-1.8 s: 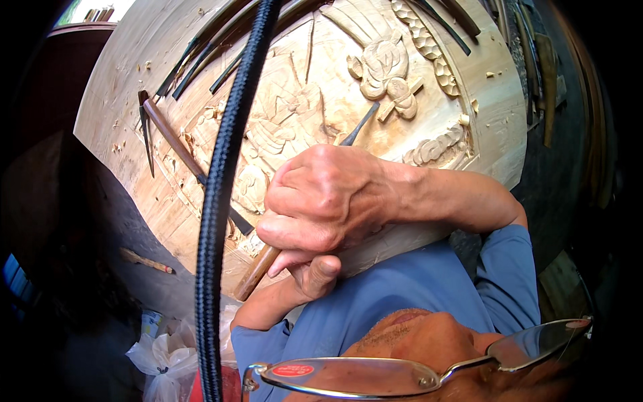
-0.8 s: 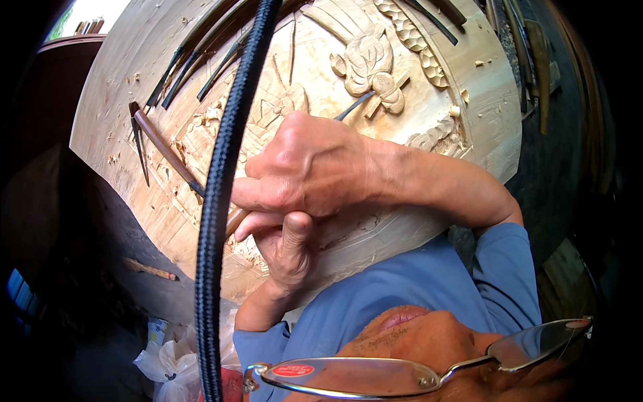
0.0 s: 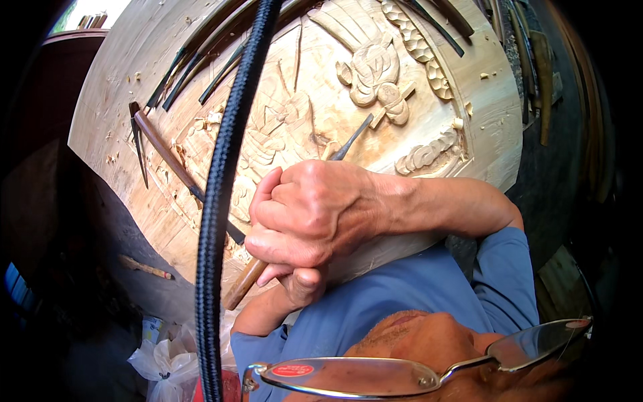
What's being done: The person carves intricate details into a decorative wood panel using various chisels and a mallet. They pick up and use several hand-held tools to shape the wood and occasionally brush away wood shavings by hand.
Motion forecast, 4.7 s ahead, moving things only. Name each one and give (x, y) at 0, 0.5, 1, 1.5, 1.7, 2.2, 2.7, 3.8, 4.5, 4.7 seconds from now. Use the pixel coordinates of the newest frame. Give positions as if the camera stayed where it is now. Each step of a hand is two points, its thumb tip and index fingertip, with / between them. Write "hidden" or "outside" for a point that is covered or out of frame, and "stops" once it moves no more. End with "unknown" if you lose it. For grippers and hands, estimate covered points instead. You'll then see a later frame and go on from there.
narrow chisel with brown wooden handle: (293, 216) (296, 214) (292, 200) (316, 250) (315, 253) (324, 272) (323, 276) (485, 112) (517, 82) (511, 76)
carved wooden panel: (293, 133) (293, 133) (293, 133) (293, 133) (293, 133) (293, 133) (293, 133) (293, 133) (334, 172) (302, 125)
left hand: (291, 249)/(263, 183) (287, 260)/(269, 185) (277, 270)/(269, 185) (269, 288)/(271, 203) (270, 284)/(275, 204) (288, 357)/(287, 243) (287, 321)/(277, 237) (380, 183)/(336, 136) (131, 189)/(114, 203) (137, 193)/(134, 207)
right hand: (273, 264)/(285, 231) (275, 263)/(287, 227) (274, 250)/(287, 209) (281, 323)/(297, 256) (282, 321)/(298, 256) (290, 331)/(306, 272) (285, 335)/(302, 271) (483, 105)/(493, 95) (508, 83)/(514, 80) (503, 71)/(505, 73)

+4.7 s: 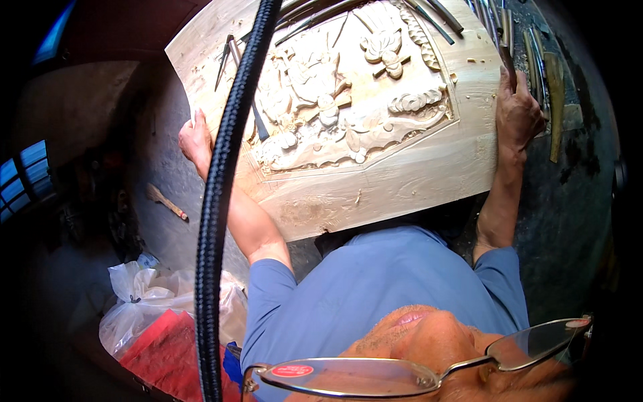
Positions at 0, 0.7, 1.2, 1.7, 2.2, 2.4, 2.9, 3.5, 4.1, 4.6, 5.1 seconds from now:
narrow chisel with brown wooden handle: (512, 78) (518, 73) (525, 89) (518, 78) (523, 83) (525, 85) (530, 91) (520, 98) (518, 97) (575, 130) (519, 75)
carved wooden panel: (342, 95) (347, 88) (350, 101) (340, 105) (338, 117) (340, 120) (345, 112) (346, 107) (343, 91) stops
left hand: (200, 109)/(191, 123) (199, 94)/(199, 109) (202, 96)/(201, 108) (194, 114)/(190, 123) (195, 113)/(193, 124) (198, 108)/(197, 118) (196, 125)/(196, 133) (193, 125)/(186, 132) (421, 134)/(404, 90) (424, 136)/(412, 91) (420, 130)/(410, 90)
right hand: (503, 72)/(510, 78) (502, 61)/(505, 84) (511, 80)/(511, 102) (505, 70)/(507, 88) (515, 87)/(517, 93) (527, 92)/(526, 102) (515, 86)/(519, 95) (506, 82)/(508, 93) (506, 82)/(510, 90) (576, 117)/(573, 102) (515, 65)/(515, 51)

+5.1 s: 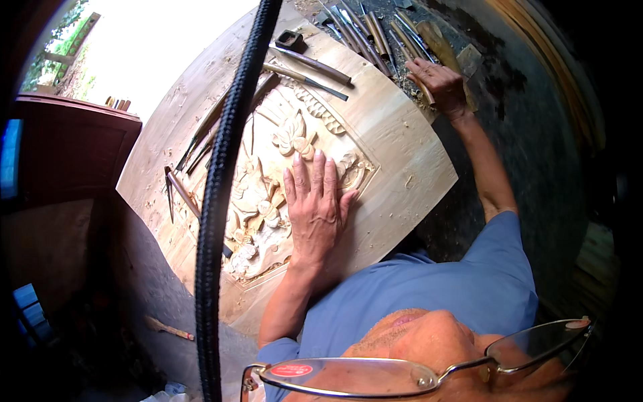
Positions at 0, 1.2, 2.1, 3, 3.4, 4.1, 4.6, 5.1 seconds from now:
flat chisel with dark flared blade: (194, 209) (194, 209) (196, 201) (382, 20) hidden hidden hidden hidden
wide chisel with shiny blade and brown handle: hidden hidden hidden hidden hidden hidden (414, 141) (373, 205)
left hand: (352, 191)/(330, 161) (375, 207)/(376, 189) (198, 199)/(196, 206) (327, 223)/(318, 218) (325, 221)/(319, 220) (326, 220)/(319, 218) (324, 223)/(318, 217) (367, 222)/(331, 175)
right hand: (413, 75)/(408, 62) (320, 58)/(320, 49) (364, 74)/(359, 64) (365, 15)/(350, 11) (302, 4)/(313, 9) (293, 16)/(302, 20) (401, 124)/(390, 97) (357, 193)/(356, 176)

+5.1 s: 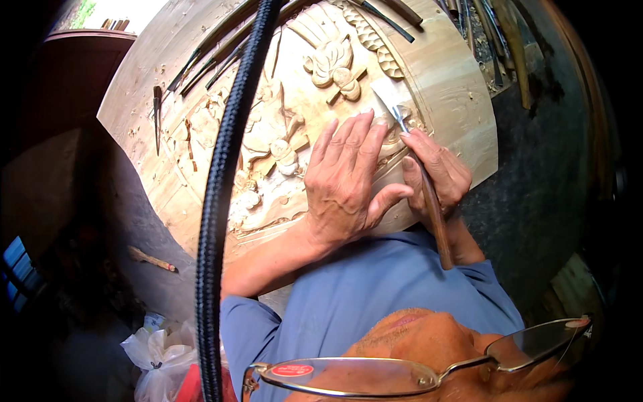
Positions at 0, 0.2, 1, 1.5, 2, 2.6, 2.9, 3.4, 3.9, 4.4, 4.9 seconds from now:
wide chisel with shiny blade and brown handle: (421, 173) (416, 170) (418, 167) (413, 163) (418, 164) (421, 161) (420, 160) (419, 156) (426, 159) (426, 157) (435, 158)
left hand: (411, 192)/(380, 123) (411, 203)/(377, 121) (414, 221)/(380, 111) (415, 219)/(383, 107) (417, 223)/(386, 108) (416, 220)/(388, 103) (414, 217)/(388, 102) (419, 217)/(387, 100) (421, 211)/(388, 102) (423, 204)/(388, 100) (427, 206)/(397, 105)
right hand: (404, 153)/(409, 132) (401, 154)/(405, 128) (410, 148)/(404, 126) (406, 145)/(401, 123) (409, 145)/(404, 123) (412, 139)/(407, 120) (409, 138)/(405, 119) (409, 136)/(406, 118) (413, 134)/(409, 117) (417, 130)/(408, 115) (421, 134)/(417, 117)

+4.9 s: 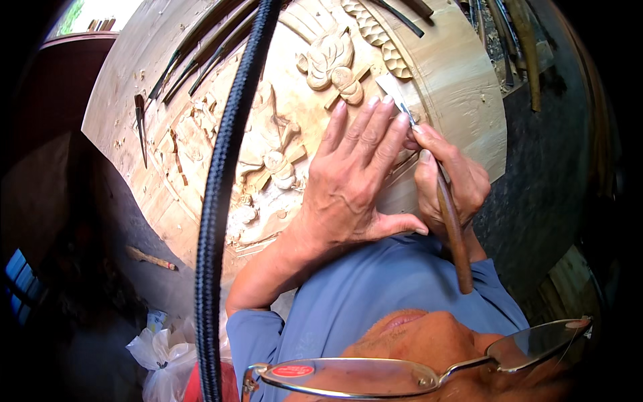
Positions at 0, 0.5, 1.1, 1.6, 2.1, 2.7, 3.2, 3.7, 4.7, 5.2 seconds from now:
wide chisel with shiny blade and brown handle: (438, 179) (450, 209) (416, 219) (370, 205) (375, 205) (369, 195) (374, 201) (374, 197) (383, 203) (383, 205)
left hand: (425, 226)/(401, 114) (420, 241)/(417, 193) (394, 254)/(359, 176) (390, 265)/(335, 155) (392, 268)/(334, 153) (396, 254)/(334, 142) (395, 260)/(342, 154) (397, 251)/(340, 146) stops
right hand: (426, 149)/(423, 132) (452, 213)/(444, 194) (406, 223)/(398, 193) (358, 190)/(353, 166) (366, 186)/(351, 163) (356, 169)/(343, 152) (364, 179)/(349, 161) (367, 172)/(349, 154) (371, 180)/(357, 158) (367, 175)/(350, 158)

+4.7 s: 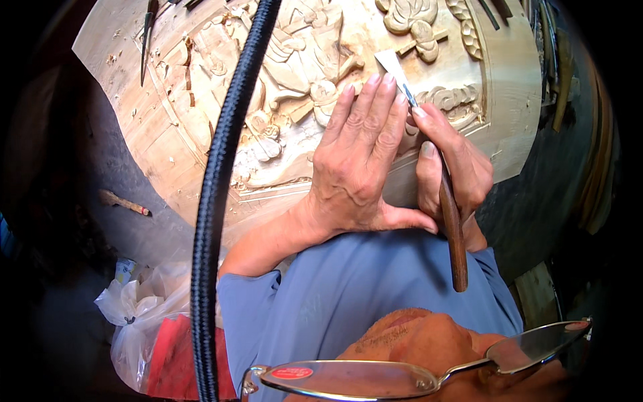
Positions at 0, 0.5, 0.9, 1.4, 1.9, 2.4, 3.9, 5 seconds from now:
wide chisel with shiny blade and brown handle: (438, 166) (440, 168) (440, 160) (437, 154) (437, 151) (429, 171) (421, 169) (425, 167)
left hand: (434, 226)/(400, 97) (433, 224)/(400, 94) (436, 214)/(399, 92) (436, 205)/(396, 88) (434, 218)/(401, 98) (427, 232)/(400, 104) (423, 217)/(401, 102) (431, 220)/(401, 95)
right hand: (427, 140)/(423, 113) (424, 134)/(420, 110) (427, 133)/(420, 110) (421, 124)/(415, 101) (425, 136)/(430, 110) (416, 151)/(422, 126) (412, 151)/(416, 124) (413, 141)/(415, 118)

